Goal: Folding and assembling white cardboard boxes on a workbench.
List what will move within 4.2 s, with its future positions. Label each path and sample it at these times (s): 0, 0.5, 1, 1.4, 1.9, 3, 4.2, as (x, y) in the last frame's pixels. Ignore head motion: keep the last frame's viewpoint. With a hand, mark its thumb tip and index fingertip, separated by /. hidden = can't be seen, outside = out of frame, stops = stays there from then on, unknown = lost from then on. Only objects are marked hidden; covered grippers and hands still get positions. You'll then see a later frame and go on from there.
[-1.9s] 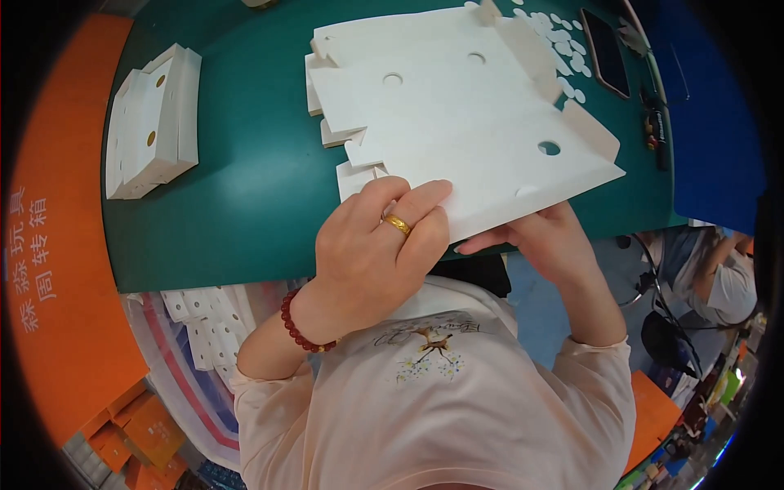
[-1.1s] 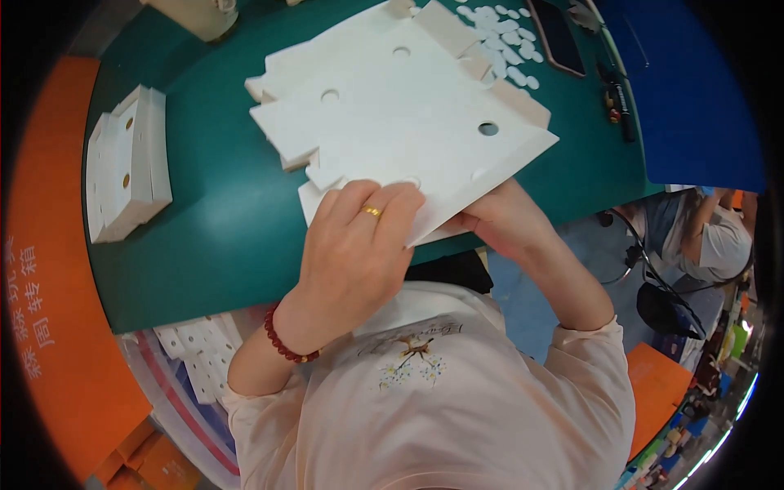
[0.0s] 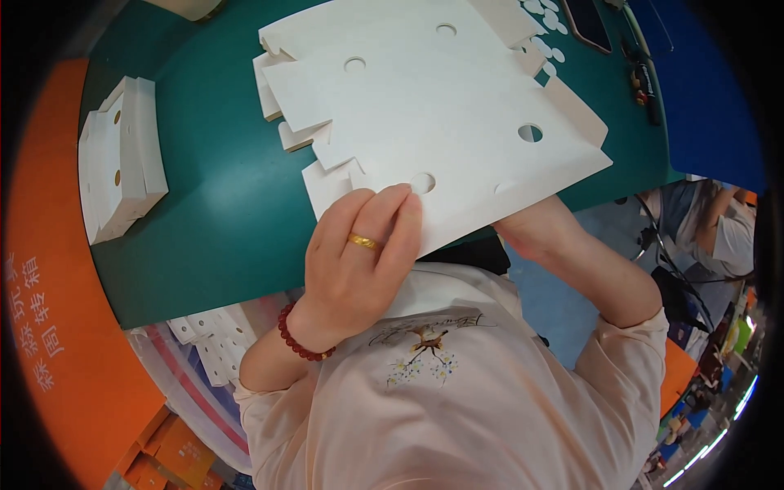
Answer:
white die-cut cardboard box blank with holes: (435, 104) (449, 103) (410, 109) (396, 70) (368, 24) outside outside
small white cardboard disc: (423, 183) (422, 182) (564, 35) hidden hidden hidden hidden
left hand: (398, 219)/(411, 198) (384, 209)/(401, 190) (336, 218)/(350, 199) (328, 175)/(341, 157) (306, 134)/(334, 109) outside unknown
right hand: (447, 194)/(441, 156) (438, 189)/(414, 190) (572, 40)/(560, 33) (540, 35)/(540, 16) (499, 3)/outside outside outside

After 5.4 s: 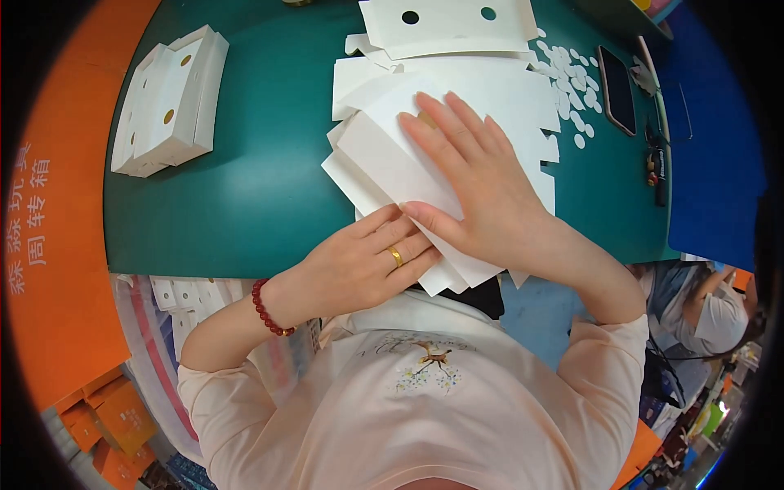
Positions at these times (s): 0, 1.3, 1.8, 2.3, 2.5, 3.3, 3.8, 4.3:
white die-cut cardboard box blank with holes: (423, 178) (496, 134) (456, 122) (461, 151) (460, 150) (471, 138) (468, 141) (453, 154)
left hand: (411, 272)/(431, 247) (555, 82)/(556, 84) (402, 187)/(410, 177) (421, 214)/(434, 194) (422, 211)/(440, 195) (457, 148)/(432, 172) (440, 166)/(457, 182) (407, 205)/(421, 188)
right hand: (419, 197)/(406, 121) (607, 140)/(587, 67) (456, 158)/(478, 66) (476, 173)/(462, 97) (482, 170)/(466, 95) (484, 178)/(474, 98) (480, 176)/(468, 98) (453, 188)/(430, 120)

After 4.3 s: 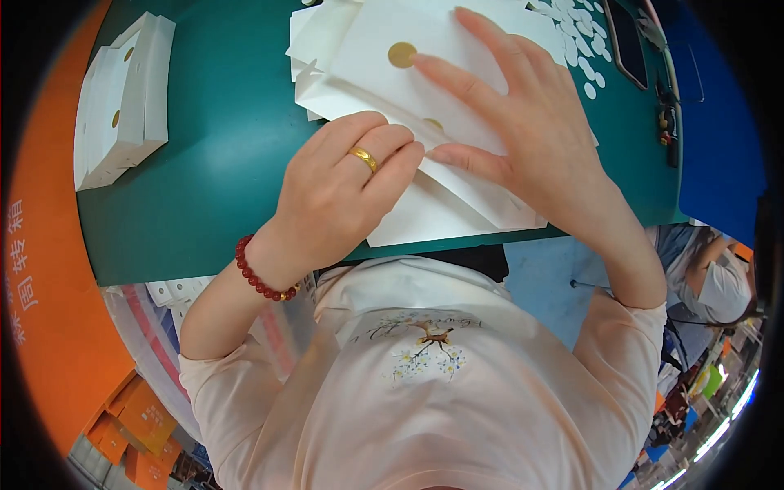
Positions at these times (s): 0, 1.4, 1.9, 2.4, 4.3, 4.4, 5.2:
white die-cut cardboard box blank with holes: (447, 104) (431, 109) (427, 109) (423, 108) (436, 110) (436, 108) (429, 136)
left hand: (395, 167)/(411, 147) (390, 172)/(397, 149) (389, 173)/(396, 150) (377, 164)/(390, 149) (347, 80)/(294, 88) (328, 62)/(278, 69) (299, 73)/(286, 30)
right hand: (450, 145)/(417, 65) (465, 172)/(436, 113) (411, 170)/(377, 119) (391, 177)/(351, 130) (458, 78)/(439, 61) (460, 77)/(447, 61) (466, 109)/(470, 86)

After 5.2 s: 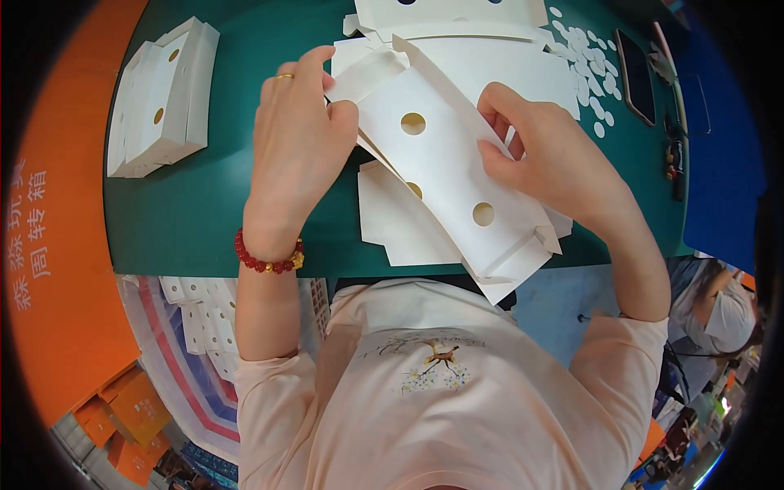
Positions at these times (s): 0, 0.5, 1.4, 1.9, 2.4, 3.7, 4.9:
white die-cut cardboard box blank with holes: (448, 169) (449, 166) (444, 177) (416, 111) (420, 108) (424, 106) (417, 106)
left hand: (336, 102)/(325, 59) (360, 103)/(379, 59) (385, 49)/(412, 35) (398, 31)/(416, 14) (433, 264)/(442, 246) (416, 221)/(419, 222) (401, 214)/(432, 210)
right hand: (483, 147)/(488, 125) (484, 144)/(490, 126) (479, 148)/(448, 93) (489, 119)/(467, 56) (501, 225)/(499, 209) (481, 199)/(507, 183) (476, 204)/(477, 198)

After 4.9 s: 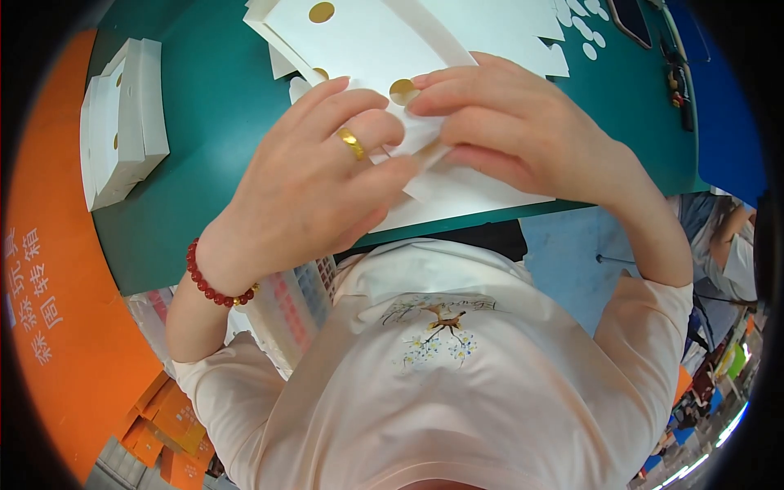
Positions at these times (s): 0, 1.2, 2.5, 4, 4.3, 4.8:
white die-cut cardboard box blank with holes: (364, 53) (378, 39) (376, 32) (383, 26) (374, 35) (378, 36)
left hand: (373, 175)/(403, 165) (434, 116)/(449, 112) (443, 114)/(455, 107) (455, 106)/(466, 107) (422, 118)/(423, 119) (431, 116)/(430, 108)
right hand: (457, 149)/(456, 142) (499, 108)/(500, 104) (496, 113)/(498, 101) (501, 103)/(503, 100) (476, 113)/(477, 105) (475, 120)/(471, 113)

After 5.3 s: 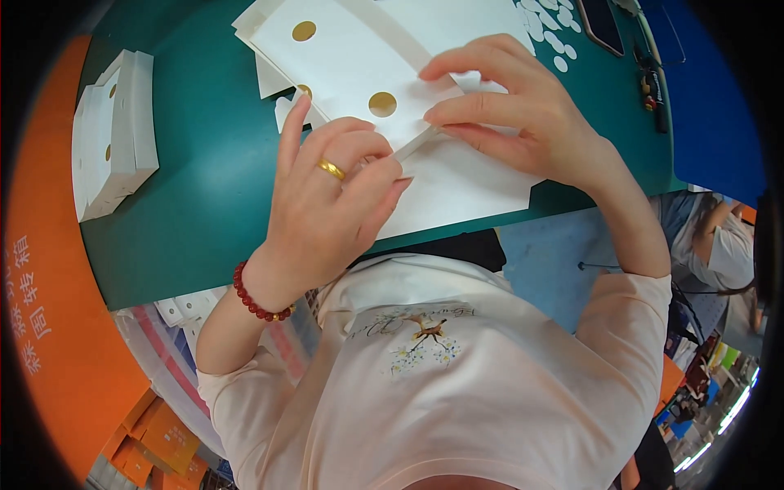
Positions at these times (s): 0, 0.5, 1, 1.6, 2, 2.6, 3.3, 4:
left hand: (393, 177)/(391, 172) (372, 169)/(377, 170) (372, 171)/(375, 170) (370, 165)/(375, 165) (370, 164)/(374, 166) (391, 160)/(385, 156) (376, 162)/(382, 161) (375, 156)/(382, 153)
right hand: (457, 128)/(437, 117) (419, 133)/(421, 131) (413, 131)/(417, 131) (403, 157)/(412, 142) (404, 148)/(420, 130) (425, 143)/(432, 138) (422, 136)/(426, 132) (414, 152)/(427, 142)

